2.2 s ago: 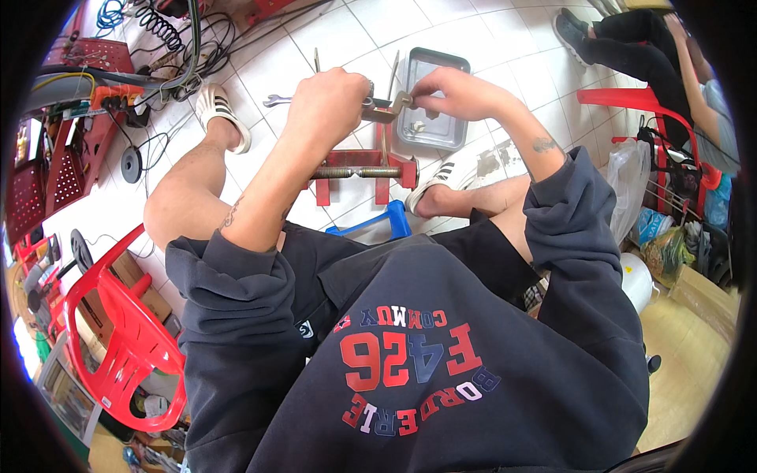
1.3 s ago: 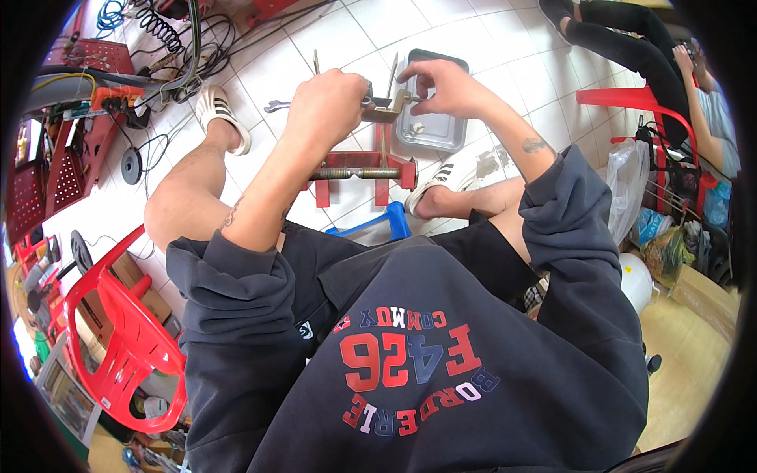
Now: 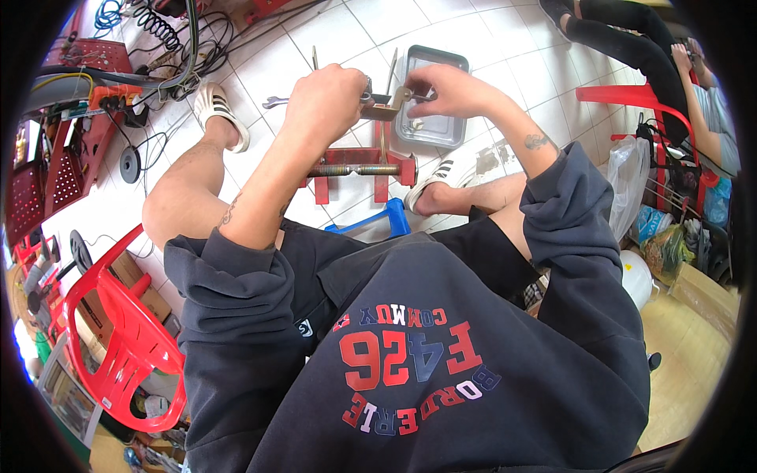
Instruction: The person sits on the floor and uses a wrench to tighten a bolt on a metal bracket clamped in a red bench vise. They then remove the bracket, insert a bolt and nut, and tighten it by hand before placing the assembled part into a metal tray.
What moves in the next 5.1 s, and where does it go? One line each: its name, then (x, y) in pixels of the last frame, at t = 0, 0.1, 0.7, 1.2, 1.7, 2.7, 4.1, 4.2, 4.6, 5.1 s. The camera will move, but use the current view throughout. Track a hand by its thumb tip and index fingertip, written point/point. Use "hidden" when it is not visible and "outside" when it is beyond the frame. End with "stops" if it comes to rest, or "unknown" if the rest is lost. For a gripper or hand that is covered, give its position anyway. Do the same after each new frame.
brass-colored metal bracket assembly: (377, 111) (375, 112) (376, 114) (375, 115) (375, 114) (376, 114) (377, 64) (371, 61) (353, 9) (389, 10)
silver combination wrench: (282, 101) (281, 99) (281, 100) (280, 101) (281, 102) (280, 103) hidden hidden (339, 98) (367, 117)
left hand: (356, 99)/(353, 97) (361, 99)/(354, 95) (363, 100)/(353, 96) (361, 100)/(353, 97) (359, 100)/(352, 96) (357, 101)/(354, 98) (359, 56)/(353, 60) (353, 52)/(348, 58) (322, 5)/(329, 20) (352, 3)/(353, 26)
right hand: (418, 101)/(411, 91) (418, 106)/(410, 96) (415, 107)/(410, 100) (416, 106)/(410, 100) (413, 110)/(407, 97) (414, 107)/(412, 93) (430, 122)/(423, 117) (427, 118)/(421, 113) (386, 85)/(382, 52) (359, 113)/(359, 92)

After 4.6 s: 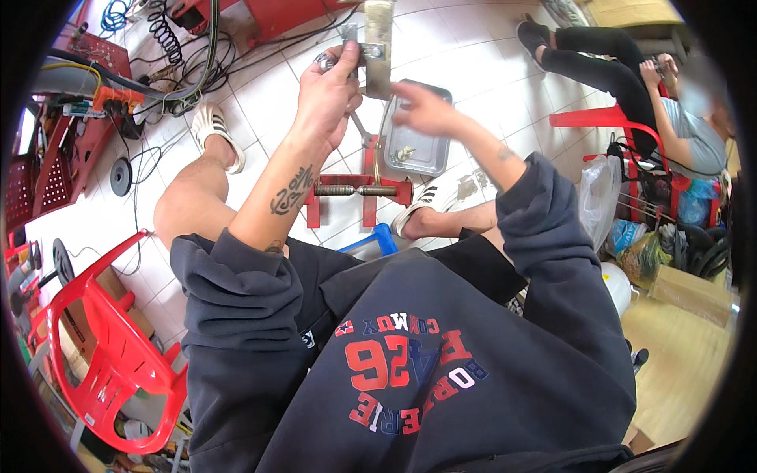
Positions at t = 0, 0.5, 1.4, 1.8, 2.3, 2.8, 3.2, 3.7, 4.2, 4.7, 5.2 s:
brass-colored metal bracket assembly: (377, 50) (416, 57) (451, 77) (432, 77) (415, 82) (425, 99) (432, 112) (418, 105) (402, 135) (394, 134) (408, 144)
silver combination wrench: (358, 125) (386, 142) (477, 73) (467, 75) (472, 77) (464, 108) (475, 111) (454, 112) (431, 148) (421, 150) (438, 161)
left hand: (353, 42)/(356, 56) (389, 47)/(385, 66) (430, 74)/(421, 76) (426, 73)/(415, 61) (394, 37)/(447, 91) (428, 55)/(447, 101) (452, 119)/(448, 135) (434, 110)/(434, 129) (417, 139)/(412, 152) (406, 127)/(409, 139) (422, 150)/(420, 150)
right hand: (389, 118)/(385, 88) (381, 138)/(379, 122) (457, 82)/(447, 85) (436, 84)/(430, 87) (481, 88)/(469, 85) (470, 113)/(478, 117) (476, 106)/(489, 81) (457, 114)/(476, 126) (440, 149)/(476, 174) (426, 156)/(432, 183) (441, 174)/(475, 188)

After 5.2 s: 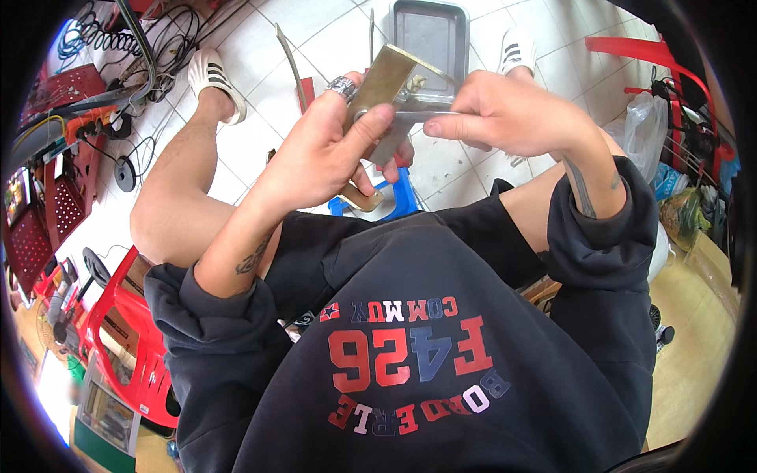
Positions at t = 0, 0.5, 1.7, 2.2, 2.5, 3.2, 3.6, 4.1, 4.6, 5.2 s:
brass-colored metal bracket assembly: (374, 101) (385, 97) (326, 34) (322, 23) (325, 16) (390, 65) (331, 46) (329, 42) (343, 42) (330, 48)
silver combination wrench: (426, 116) (437, 91) (393, 50) (391, 62) (397, 63) (448, 52) (409, 50) (408, 50) (424, 48) (416, 39)
left hand: (393, 109)/(398, 102) (417, 108)/(406, 95) (277, 10)/(376, 5) (311, 11)/(366, 7) (329, 7)/(357, 5) (388, 59)/(405, 46) (292, 12)/(361, 19) (313, 12)/(360, 13) (356, 36)/(367, 33) (310, 12)/(365, 9)
right hand: (430, 138)/(486, 150) (443, 88)/(480, 105) (436, 78)/(428, 87) (425, 83)/(415, 95) (425, 80)/(429, 110) (471, 25)/(477, 36) (467, 57)/(469, 75) (479, 66)/(469, 88) (468, 36)/(468, 59) (502, 24)/(460, 29)

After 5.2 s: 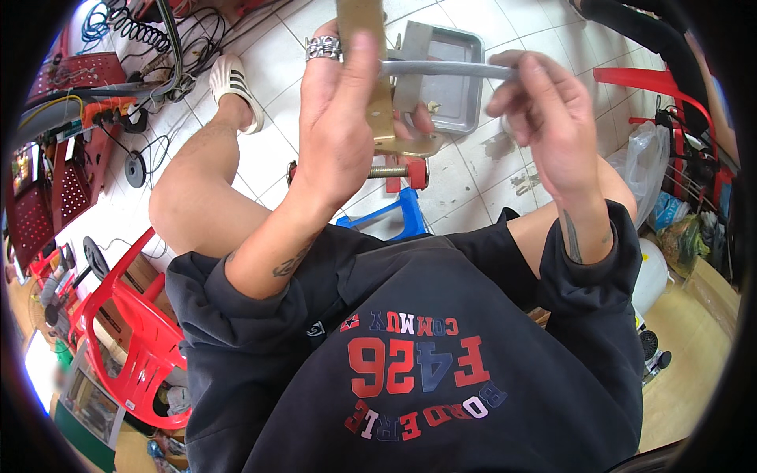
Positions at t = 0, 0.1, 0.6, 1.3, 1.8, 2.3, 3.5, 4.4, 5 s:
brass-colored metal bracket assembly: (373, 69) (360, 56) (350, 50) (346, 36) (418, 86) (357, 47) (407, 70) (413, 74) (440, 46)
silver combination wrench: (447, 69) (432, 80) (421, 81) (417, 95) (473, 71) (440, 57) (477, 51) (485, 59) (504, 28)
left hand: (362, 32)/(405, 36) (359, 27)/(400, 33) (347, 15)/(388, 22) (358, 24)/(364, 18) (428, 79)/(432, 68) (326, 17)/(386, 30) (413, 57)/(421, 43) (415, 68)/(412, 53) (459, 53)/(423, 26)
right hand: (524, 61)/(486, 63) (502, 79)/(469, 85) (469, 113)/(460, 127) (453, 123)/(450, 142) (507, 47)/(505, 70) (511, 72)/(491, 86) (482, 54)/(463, 46) (451, 83)/(435, 77) (465, 25)/(446, 39)

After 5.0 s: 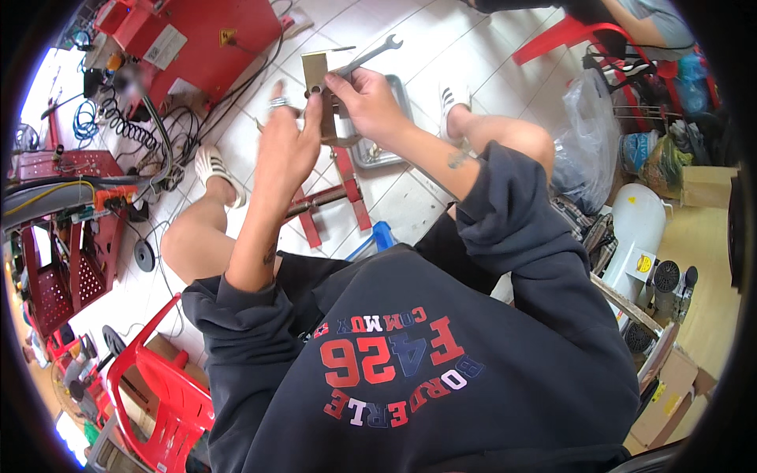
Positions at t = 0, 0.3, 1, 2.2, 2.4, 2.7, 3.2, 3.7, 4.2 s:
brass-colored metal bracket assembly: (319, 92) (364, 21) outside (296, 88) (298, 76) (306, 79) (305, 82) (307, 85) (311, 96)
silver combination wrench: (360, 61) (392, 4) outside (337, 60) (320, 89) (317, 104) (318, 96) (321, 103) (337, 82)
left hand: (319, 91)/(306, 84) (554, 196)/(515, 174) (502, 269)/(489, 265) (311, 99)/(311, 94) (316, 105)/(308, 98) (318, 111)/(309, 101) (326, 112)/(323, 102) stops
right hand: (332, 72)/(329, 86) (362, 16)/(369, 28) outside (319, 68)/(335, 83) (303, 93)/(322, 100) (313, 103)/(319, 90) (309, 103)/(318, 88) (320, 108)/(321, 86) (320, 104)/(337, 82)

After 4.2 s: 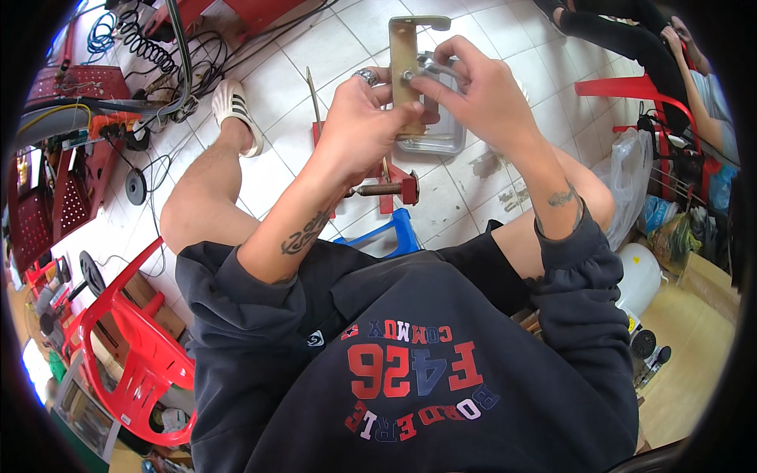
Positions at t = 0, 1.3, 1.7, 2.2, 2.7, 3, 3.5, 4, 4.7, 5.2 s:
brass-colored metal bracket assembly: (406, 73) (423, 72) (415, 87) (346, 56) (366, 63) (375, 60) (425, 69) stops
silver combination wrench: (445, 70) (430, 88) (454, 74) (433, 133) (432, 129) (498, 67) (504, 82) (472, 67) (472, 69) (493, 89)
left hand: (422, 106)/(416, 85) (430, 124)/(429, 104) (423, 114)/(419, 97) (355, 58)/(357, 67) (374, 49)/(374, 67) (376, 49)/(381, 57) (422, 63)/(426, 56) (421, 74)/(421, 57) (400, 56)/(415, 65) (396, 57)/(412, 52)
right hand: (416, 89)/(441, 68) (426, 97)/(423, 69) (437, 79)/(435, 63) (428, 139)/(432, 137) (421, 137)/(426, 136) (483, 67)/(477, 77) (456, 83)/(452, 93) (441, 90)/(431, 90) (442, 74)/(436, 82) (440, 80)/(433, 92)

